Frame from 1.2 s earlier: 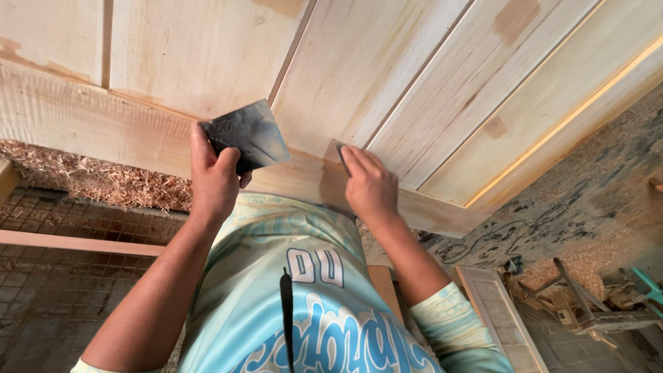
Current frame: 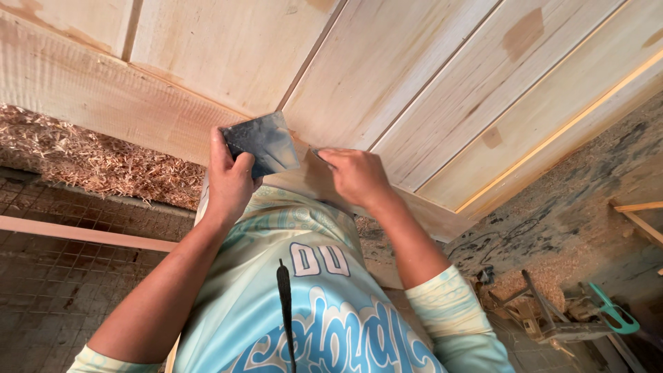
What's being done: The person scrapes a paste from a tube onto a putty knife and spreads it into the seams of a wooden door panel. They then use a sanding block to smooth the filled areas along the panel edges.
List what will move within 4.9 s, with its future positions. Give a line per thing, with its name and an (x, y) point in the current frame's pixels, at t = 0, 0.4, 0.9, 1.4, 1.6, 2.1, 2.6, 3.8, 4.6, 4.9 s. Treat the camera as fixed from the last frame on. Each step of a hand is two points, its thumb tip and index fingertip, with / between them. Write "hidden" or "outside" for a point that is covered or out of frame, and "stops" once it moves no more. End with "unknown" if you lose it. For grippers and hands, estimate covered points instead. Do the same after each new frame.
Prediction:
wide square metal putty scraper: (261, 145) (261, 146) (255, 153) (271, 151) (274, 153) (208, 127) (206, 128) (264, 139) (219, 131) (221, 131)
small dark putty knife blade: (324, 157) (327, 140) (322, 161) (325, 154) (317, 166) (305, 123) (286, 109) (328, 157) (292, 123) (302, 148)
left hand: (250, 157)/(239, 133) (251, 157)/(240, 136) (247, 162)/(235, 139) (261, 157)/(251, 140) (259, 156)/(248, 141) (195, 142)/(174, 115) (192, 144)/(175, 118) (247, 145)/(233, 123) (207, 146)/(193, 127) (207, 145)/(196, 123)
right hand: (336, 166)/(321, 150) (341, 157)/(332, 134) (333, 157)/(320, 142) (326, 163)/(329, 142) (314, 173)/(317, 151) (322, 139)/(298, 123) (294, 125)/(288, 118) (340, 169)/(328, 146) (297, 144)/(293, 121) (316, 148)/(299, 135)

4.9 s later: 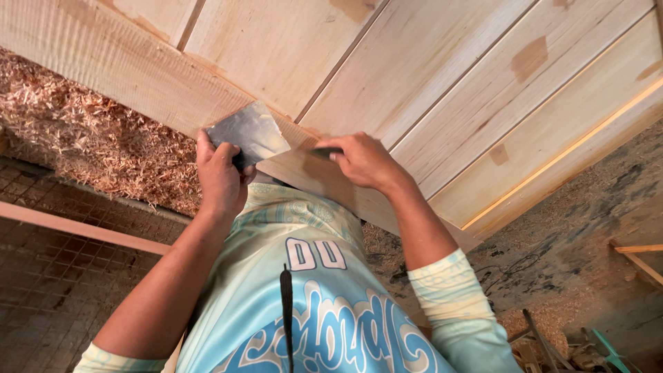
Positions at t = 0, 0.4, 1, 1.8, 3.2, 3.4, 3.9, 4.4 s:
wide square metal putty scraper: (249, 135) (263, 136) (285, 139) (322, 158) (311, 121) (314, 122) (312, 122) (304, 127)
small dark putty knife blade: (324, 151) (338, 144) (372, 142) (372, 159) (402, 145) (385, 162) (378, 167) (340, 162)
left hand: (236, 147)/(225, 127) (249, 147)/(238, 129) (273, 148)/(264, 128) (306, 158)/(310, 135) (297, 130)/(297, 103) (299, 130)/(298, 105) (298, 131)/(296, 104) (289, 134)/(286, 108)
right hand: (338, 151)/(322, 139) (350, 162)/(340, 139) (382, 159)/(374, 137) (387, 173)/(372, 154) (409, 163)/(401, 143) (389, 171)/(384, 155) (395, 174)/(375, 164) (353, 170)/(341, 157)

